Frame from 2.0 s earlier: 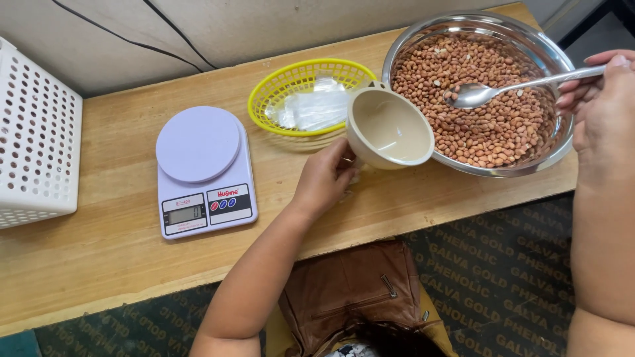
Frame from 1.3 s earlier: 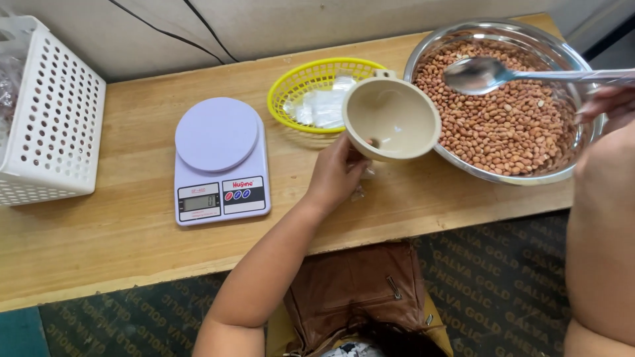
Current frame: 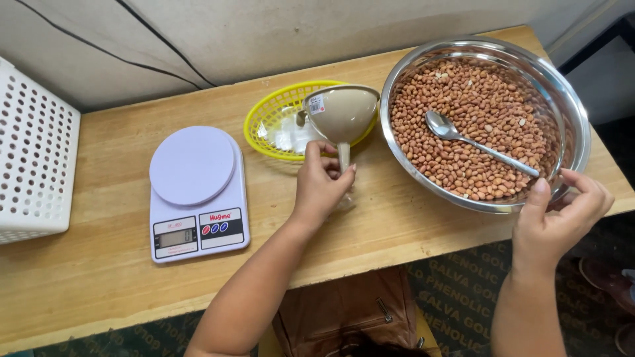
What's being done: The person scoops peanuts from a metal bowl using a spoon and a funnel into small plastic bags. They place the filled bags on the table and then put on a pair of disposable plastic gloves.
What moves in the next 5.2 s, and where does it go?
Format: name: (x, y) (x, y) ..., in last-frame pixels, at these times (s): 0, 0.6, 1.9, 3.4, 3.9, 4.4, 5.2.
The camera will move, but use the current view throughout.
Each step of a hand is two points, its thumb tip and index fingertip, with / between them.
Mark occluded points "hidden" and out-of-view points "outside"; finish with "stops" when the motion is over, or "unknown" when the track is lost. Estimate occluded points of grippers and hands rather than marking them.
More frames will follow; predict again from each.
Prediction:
left hand: (353, 168)/(332, 156) (354, 167)/(330, 160) (351, 166)/(329, 158) (275, 128)/(283, 147) (252, 126)/(260, 148) (259, 126)/(269, 148) (312, 146)/(310, 150)

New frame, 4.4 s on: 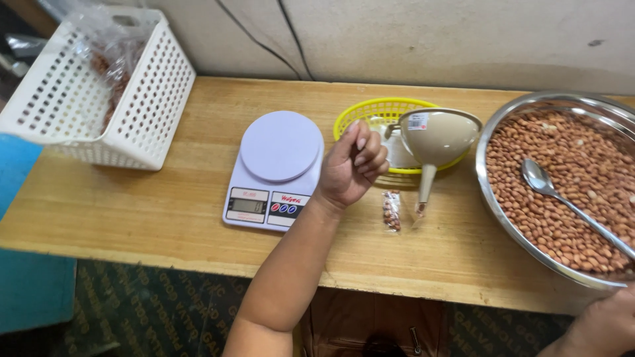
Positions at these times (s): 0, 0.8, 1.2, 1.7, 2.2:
left hand: (356, 124)/(358, 146) (395, 155)/(393, 158) (411, 169)/(412, 170) (410, 171)/(414, 172) (411, 173)/(414, 175)

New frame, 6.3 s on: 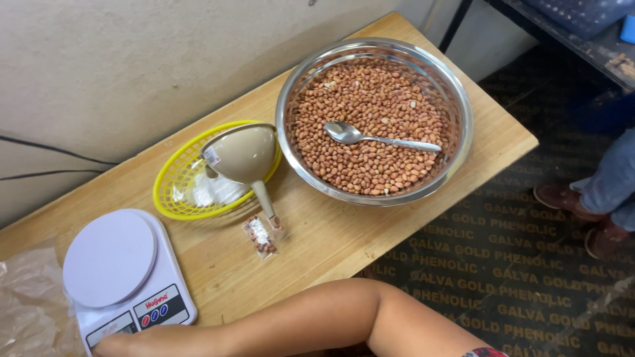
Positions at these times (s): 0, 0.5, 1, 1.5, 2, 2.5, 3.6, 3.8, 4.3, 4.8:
clear disposable plastic glove: hidden (132, 354) (103, 353) outside outside outside (92, 298) (78, 306) (55, 271) (164, 242)
right hand: outside outside/(173, 352) outside/(155, 356) (143, 344)/(168, 325) (116, 335)/(150, 341) outside/(148, 349) (111, 239)/(115, 233) (120, 267)/(103, 217) (104, 248)/(119, 233) (144, 175)/(160, 178)

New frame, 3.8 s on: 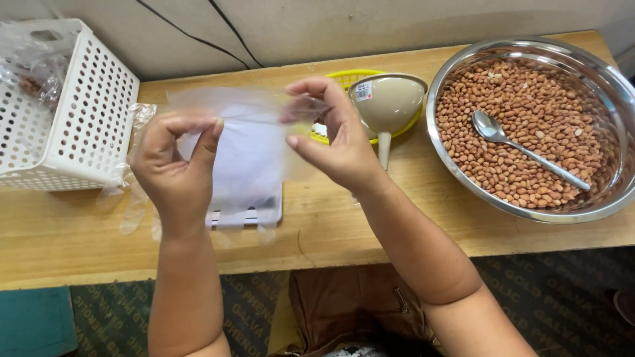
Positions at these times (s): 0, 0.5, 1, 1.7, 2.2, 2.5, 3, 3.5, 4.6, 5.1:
clear disposable plastic glove: (243, 154) (261, 113) (331, 135) (331, 118) (311, 92) (316, 96) (281, 97) (268, 101) (282, 171) (322, 198)
left hand: (225, 118)/(210, 120) (281, 113)/(284, 105) (322, 141)/(327, 141) (343, 140)/(352, 104) (307, 123)/(299, 108) (306, 111)/(324, 89) (323, 113)/(282, 86) (315, 81)/(272, 46) (346, 176)/(271, 109) (388, 214)/(356, 160)
right hand: (283, 140)/(292, 92) (300, 114)/(315, 108) (349, 71)/(358, 79) (336, 166)/(323, 163) (317, 157)/(314, 160) (312, 163)/(302, 169) (312, 173)/(303, 176) (302, 187)/(299, 182) (286, 265)/(287, 264) (374, 149)/(375, 150)

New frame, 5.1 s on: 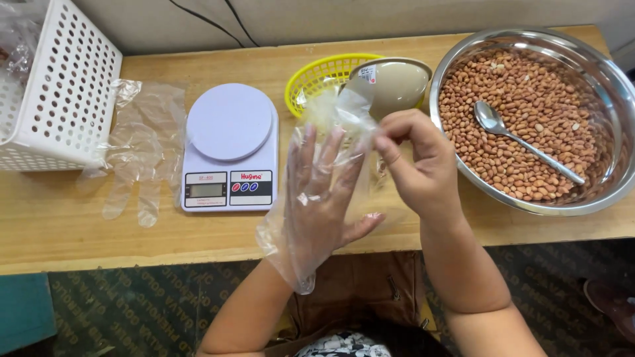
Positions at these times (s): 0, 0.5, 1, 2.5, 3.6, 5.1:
clear disposable plastic glove: (322, 188) (325, 191) (321, 186) (318, 171) (332, 135) (284, 158)
left hand: (389, 206)/(360, 150) (378, 212)/(361, 159) (355, 217)/(344, 180) (287, 162)/(327, 112) (302, 131)/(335, 85) (291, 133)/(286, 70)
right hand: (380, 139)/(380, 139) (380, 147)/(365, 117) (389, 141)/(390, 144) (424, 144)/(414, 104) (321, 225)/(328, 210) (288, 254)/(289, 256)

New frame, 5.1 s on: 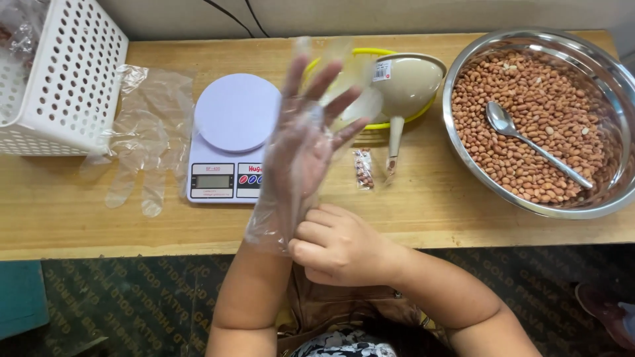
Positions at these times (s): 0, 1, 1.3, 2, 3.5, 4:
clear disposable plastic glove: (303, 149) (109, 112) (99, 74) (308, 130) (364, 155) (339, 140)
clear disposable plastic glove: (149, 134) (150, 124) (174, 86) (394, 135) (382, 75) (388, 85)
left hand: (313, 123)/(309, 58) (135, 82)/(136, 83) (141, 42)/(146, 37) (390, 99)/(373, 17) (419, 129)/(409, 113) (384, 94)/(377, 102)
right hand: (303, 246)/(302, 248) (354, 223)/(348, 217) (368, 175)/(365, 162) (426, 109)/(418, 92) (446, 80)/(460, 75) (428, 86)/(435, 92)

